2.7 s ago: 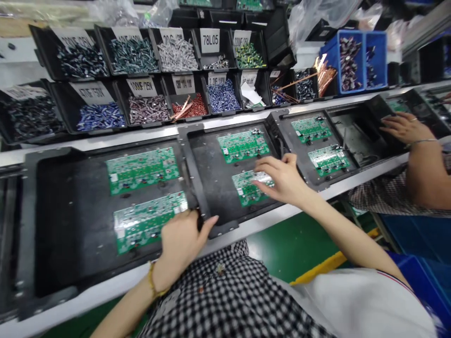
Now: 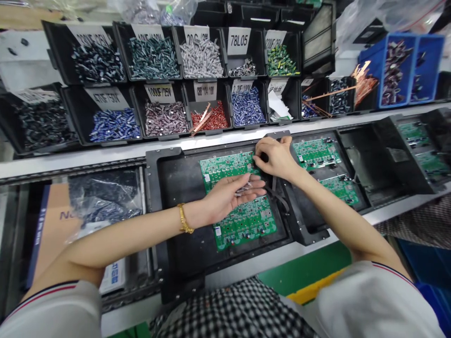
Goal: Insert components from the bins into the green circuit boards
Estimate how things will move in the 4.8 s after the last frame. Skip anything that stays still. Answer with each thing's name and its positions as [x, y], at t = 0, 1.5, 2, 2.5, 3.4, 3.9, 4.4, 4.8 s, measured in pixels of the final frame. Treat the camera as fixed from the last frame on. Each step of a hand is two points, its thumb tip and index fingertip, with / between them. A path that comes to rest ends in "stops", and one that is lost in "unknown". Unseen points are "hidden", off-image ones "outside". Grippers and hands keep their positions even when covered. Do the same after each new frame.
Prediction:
bunch of teal capacitors: hidden hidden hidden [160, 52] [255, 209] [254, 219] [259, 211] [256, 201]
left hand: [248, 174]/[258, 180] [185, 38]/[206, 61] unknown
right hand: [257, 157]/[259, 159] [274, 189]/[271, 190] [271, 202]/[271, 208] [271, 202]/[272, 208] [269, 206]/[264, 207] [280, 202]/[276, 206] [278, 202]/[276, 207] [270, 203]/[265, 204]

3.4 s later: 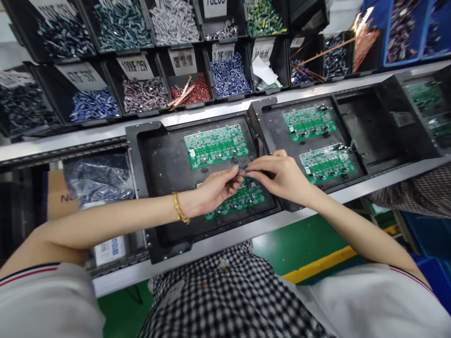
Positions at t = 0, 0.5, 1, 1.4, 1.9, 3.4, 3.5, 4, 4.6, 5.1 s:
bunch of teal capacitors: [237, 178] [237, 189] [241, 181] [238, 171] hidden hidden hidden hidden hidden hidden
left hand: [238, 168]/[243, 175] [237, 181]/[247, 179] [244, 175]/[249, 178] [243, 169]/[246, 173] [148, 94]/[141, 71] [215, 133]/[217, 140] [214, 132]/[215, 137] [217, 138]/[222, 138] [221, 141]/[226, 143] [223, 138]/[230, 145]
right hand: [249, 173]/[246, 176] [264, 172]/[261, 176] [263, 172]/[261, 179] [249, 169]/[246, 173] [246, 123]/[243, 127] [219, 135]/[216, 138] [219, 132]/[219, 135] [230, 127]/[232, 130] [229, 135]/[228, 140] [234, 128]/[235, 129]

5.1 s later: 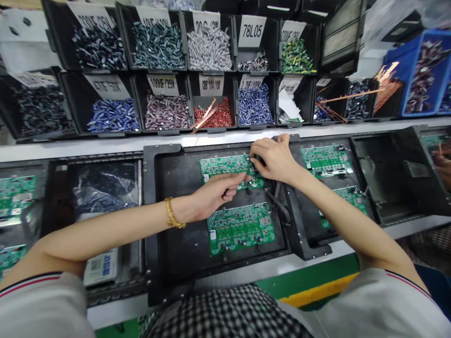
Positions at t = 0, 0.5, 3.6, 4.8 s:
left hand: [245, 174]/[251, 182] [234, 176]/[243, 185] [44, 103]/[42, 102] [250, 155]/[258, 165]
right hand: [254, 158]/[253, 159] [252, 160]/[251, 161] [256, 202]/[259, 201] [255, 161]/[249, 162]

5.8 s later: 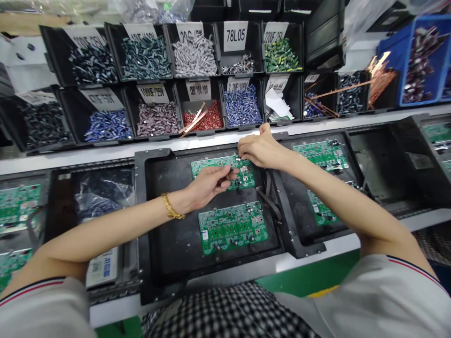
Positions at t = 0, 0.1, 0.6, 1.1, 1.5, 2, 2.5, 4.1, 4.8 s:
bunch of small black capacitors: [225, 178] [225, 179] [236, 220] [237, 217] [236, 213] [233, 227] [235, 217] hidden hidden
bunch of black capacitors: hidden hidden hidden hidden hidden hidden hidden [62, 44] [213, 192]
left hand: [230, 167]/[238, 174] [230, 166]/[239, 174] [239, 215]/[248, 216] [243, 215]/[249, 210] [242, 204]/[245, 215] [239, 217]/[249, 223] [243, 214]/[248, 213] [48, 27]/[66, 13] [224, 174]/[224, 192]
right hand: [244, 153]/[244, 159] [243, 154]/[242, 160] [260, 199]/[256, 207] [259, 201]/[257, 208] [255, 204]/[257, 209] [261, 200]/[256, 205] [262, 199]/[255, 205] [245, 151]/[242, 156] [226, 181]/[225, 185]

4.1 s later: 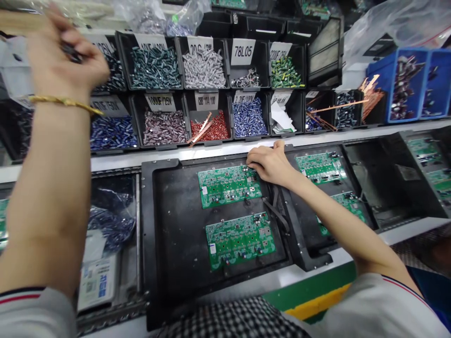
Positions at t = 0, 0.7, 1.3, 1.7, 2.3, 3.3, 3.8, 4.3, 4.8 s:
black tray with two green circuit boards: [4, 216] [4, 216] [4, 216] [4, 216] [4, 216] [4, 216] [4, 216] [4, 216] [15, 236]
bunch of black capacitors: [70, 51] [226, 206] [222, 207] [223, 204] [196, 225] [221, 240] [230, 244] [229, 255] hidden
left hand: [59, 34]/[78, 21] [237, 188]/[236, 205] [226, 192]/[233, 197] [228, 193]/[237, 198] [200, 213]/[206, 217] [228, 223]/[230, 240] [239, 230]/[240, 250] [238, 242]/[232, 262] unknown
right hand: [253, 162]/[249, 167] [239, 194]/[237, 198] [258, 171]/[255, 170] [256, 171]/[254, 169] [208, 196]/[207, 196] [231, 232]/[233, 231] [269, 224]/[265, 222] [238, 249]/[238, 246] [215, 258]/[218, 257]

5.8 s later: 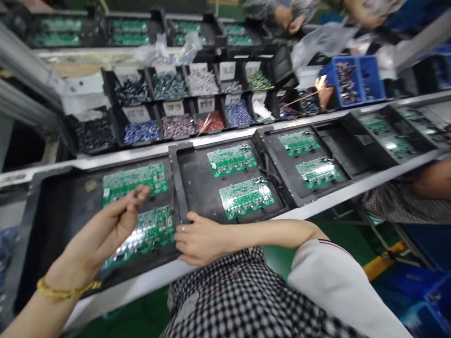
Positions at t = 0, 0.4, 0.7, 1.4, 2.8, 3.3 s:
black tray with two green circuit boards: [106, 223] [159, 203] [186, 200] stops
left hand: [125, 200]/[137, 189] [173, 189]/[182, 185] [193, 190]/[200, 198] [164, 192]/[172, 195] [174, 120]/[181, 124] [154, 95]/[166, 93]
right hand: [178, 263]/[185, 248] [228, 235]/[234, 229] [224, 208]/[232, 213] [172, 177]/[170, 181] [181, 223]/[181, 226] [181, 221]/[181, 225]

